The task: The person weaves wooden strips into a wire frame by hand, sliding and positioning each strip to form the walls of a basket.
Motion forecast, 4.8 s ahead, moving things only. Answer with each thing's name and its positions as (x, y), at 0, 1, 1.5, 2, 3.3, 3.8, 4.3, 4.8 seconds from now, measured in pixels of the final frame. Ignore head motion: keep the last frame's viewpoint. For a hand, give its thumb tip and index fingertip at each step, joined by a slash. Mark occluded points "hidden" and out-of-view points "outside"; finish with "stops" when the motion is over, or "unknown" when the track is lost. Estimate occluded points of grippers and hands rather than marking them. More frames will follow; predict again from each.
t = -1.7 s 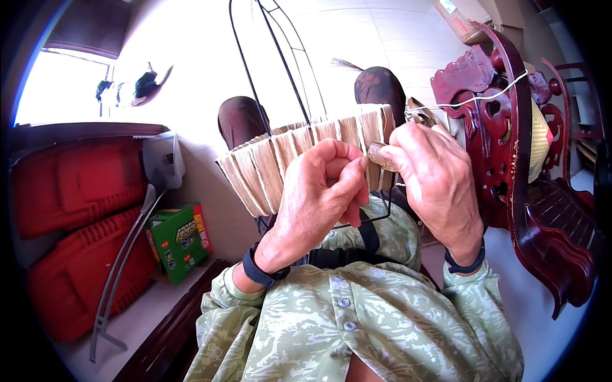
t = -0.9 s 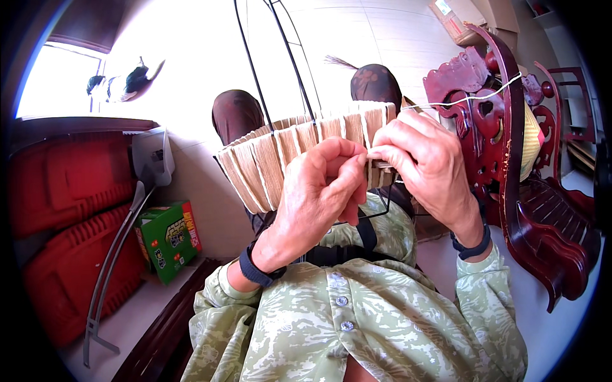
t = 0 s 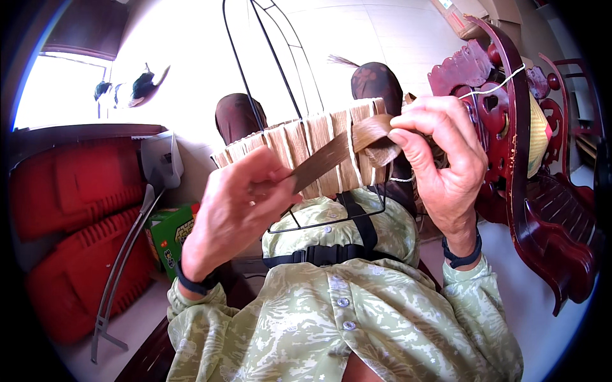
wire-frame woven basket: (304, 148) (301, 156) (307, 158) (300, 141) (291, 143) (295, 142) (299, 143) (303, 152)
dark brown weaving strip: (344, 148) (293, 180) (292, 242) (360, 162) (362, 166) (362, 172) (358, 167) (354, 161)
left hand: (288, 181)/(283, 182) (184, 218)/(179, 220) (243, 224)/(248, 194) (337, 168)/(329, 166) (340, 167)/(334, 167) (336, 171)/(331, 172) (338, 175)/(333, 174) (334, 185)/(344, 167)
right hand: (391, 129)/(403, 123) (375, 154)/(384, 144) (312, 253)/(323, 243) (372, 158)/(379, 154) (370, 150)/(374, 142) (369, 154)/(371, 145) (368, 152)/(377, 148) (366, 155)/(374, 152)

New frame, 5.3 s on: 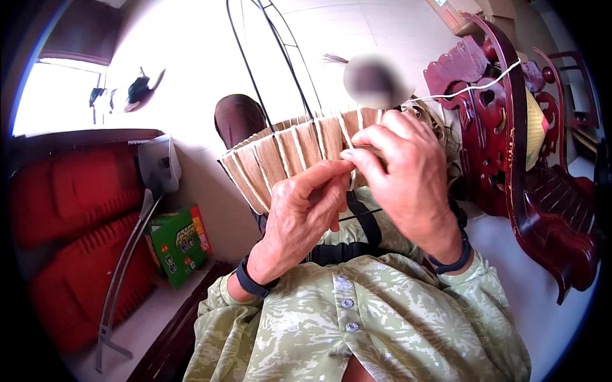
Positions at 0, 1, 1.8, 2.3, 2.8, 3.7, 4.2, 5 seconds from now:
wire-frame woven basket: (306, 151) (329, 134) (310, 153) (307, 155) (300, 159) (304, 133) (305, 134) (311, 150)
dark brown weaving strip: (368, 153) (378, 144) (319, 155) (296, 179) (318, 174) (358, 159) (340, 161) (354, 175)
left hand: (342, 180)/(351, 167) (337, 156)/(338, 145) (243, 186)/(238, 187) (194, 215)/(188, 217) (235, 292)/(225, 294) (335, 160)/(321, 157) (325, 158)/(324, 162) (313, 163)/(317, 147)
right hand: (354, 148)/(366, 143) (350, 140)/(359, 143) (390, 120)/(387, 123) (406, 119)/(400, 123) (270, 296)/(236, 220) (366, 166)/(375, 161) (344, 156)/(357, 156) (343, 152)/(337, 154)

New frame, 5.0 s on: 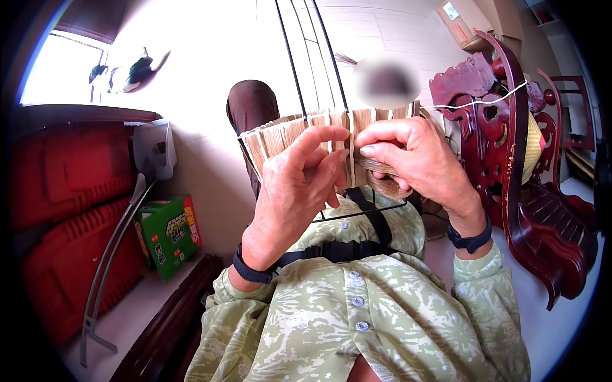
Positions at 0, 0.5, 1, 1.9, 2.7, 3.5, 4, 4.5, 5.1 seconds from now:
wire-frame woven basket: (335, 143) (336, 135) (330, 148) (333, 151) (344, 146) (347, 140) (340, 137) (320, 141) (335, 139)
dark brown weaving strip: (378, 172) (374, 180) (331, 170) (335, 174) (338, 162) (329, 155) (311, 139) (283, 150) (293, 150)
left hand: (341, 155)/(344, 140) (333, 160)/(337, 159) (276, 196)/(277, 199) (253, 186)/(242, 175) (276, 165)/(271, 167) (269, 158)/(258, 163) (235, 128)/(227, 141) (181, 143)/(173, 157) (181, 198)/(185, 193)
right hand: (370, 147)/(360, 150) (362, 157)/(357, 157) (404, 144)/(404, 141) (431, 132)/(424, 128) (416, 153)/(411, 136) (389, 140)/(392, 133) (397, 110)/(392, 106) (400, 112)/(392, 115) (434, 108)/(430, 109)

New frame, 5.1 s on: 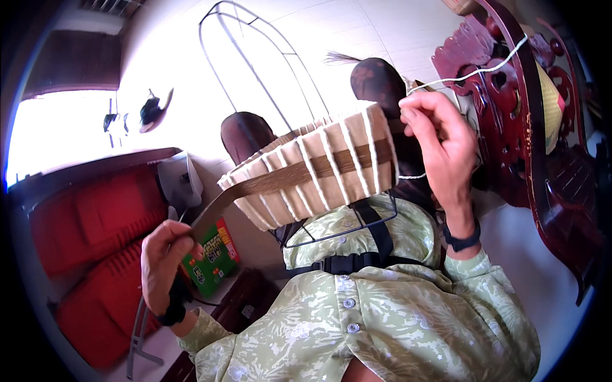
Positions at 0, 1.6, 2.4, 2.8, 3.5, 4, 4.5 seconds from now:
dark brown weaving strip: (282, 178) (322, 189) (342, 213) (342, 220) (340, 212) (330, 191) (333, 189)
left hand: (191, 239)/(193, 235) (319, 192)/(310, 190) (312, 190)/(309, 195) (312, 193)/(310, 196) (298, 180)/(294, 165) (297, 185)/(293, 181) (302, 189)/(301, 177)
right hand: (406, 106)/(405, 106) (317, 182)/(315, 167) (341, 176)/(347, 176) (337, 181)/(342, 176) (325, 171)/(335, 163) (339, 180)/(345, 172) (349, 171)/(353, 168)

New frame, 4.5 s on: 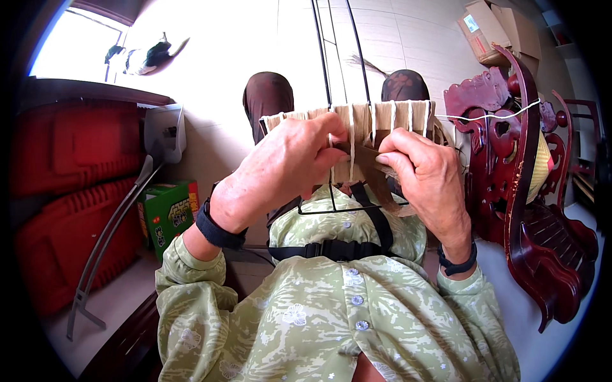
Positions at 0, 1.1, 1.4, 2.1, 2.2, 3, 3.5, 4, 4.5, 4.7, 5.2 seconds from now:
wire-frame woven basket: (350, 138) (339, 137) (343, 135) (343, 131) (342, 132) (340, 128) (339, 129) (346, 135) (343, 139) (343, 140) (327, 136)
dark brown weaving strip: (368, 164) (350, 156) (339, 170) (332, 155) (332, 155) (326, 142) (319, 139) (308, 143) (292, 151) (291, 156) (299, 143)
left hand: (339, 155)/(339, 145) (316, 157)/(322, 157) (339, 167)/(330, 158) (326, 160)/(327, 160) (327, 161)/(327, 160) (324, 166)/(325, 164) (321, 147)/(311, 144) (209, 131)/(215, 138) (171, 156)/(177, 162) (164, 168)/(168, 175) (196, 297)/(194, 287)
right hand: (387, 153)/(392, 151) (353, 147)/(354, 138) (359, 158)/(356, 150) (344, 151)/(360, 147) (344, 151)/(360, 148) (343, 142)/(356, 141) (340, 147)/(354, 141) (384, 157)/(401, 140) (382, 166)/(390, 152) (380, 160)/(388, 153) (254, 286)/(236, 208)

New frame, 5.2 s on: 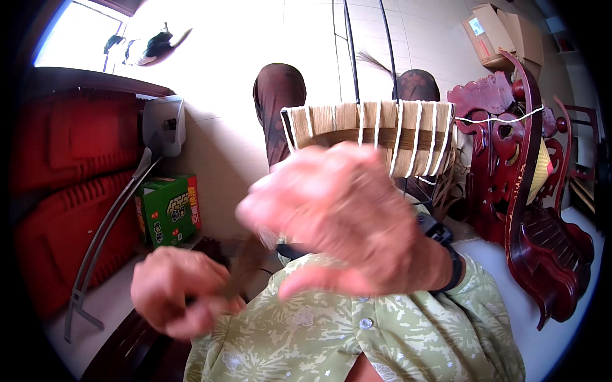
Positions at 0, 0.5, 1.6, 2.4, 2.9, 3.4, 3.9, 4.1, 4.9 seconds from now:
wire-frame woven basket: (368, 132) (368, 132) (362, 133) (357, 127) (351, 126) (363, 126) (356, 118) (343, 120) (342, 113)
dark brown weaving strip: (330, 138) (359, 154) (347, 157) (351, 143) (341, 141) (335, 149) (397, 136) (334, 153) (322, 149)
left hand: (216, 304)/(213, 293) (300, 206)/(307, 203) (332, 163)/(333, 158) (333, 161)/(334, 156) (315, 141)/(320, 124) (303, 150)/(296, 142) (290, 164)/(291, 155) (295, 155)/(293, 149) (315, 152)/(312, 153)
right hand: (284, 290)/(268, 205) (369, 312)/(372, 269) (353, 164)/(371, 164) (345, 148)/(364, 149) (341, 146)/(359, 145) (350, 158)/(368, 151) (299, 172)/(297, 137) (320, 168)/(323, 149) (329, 145)/(336, 140)

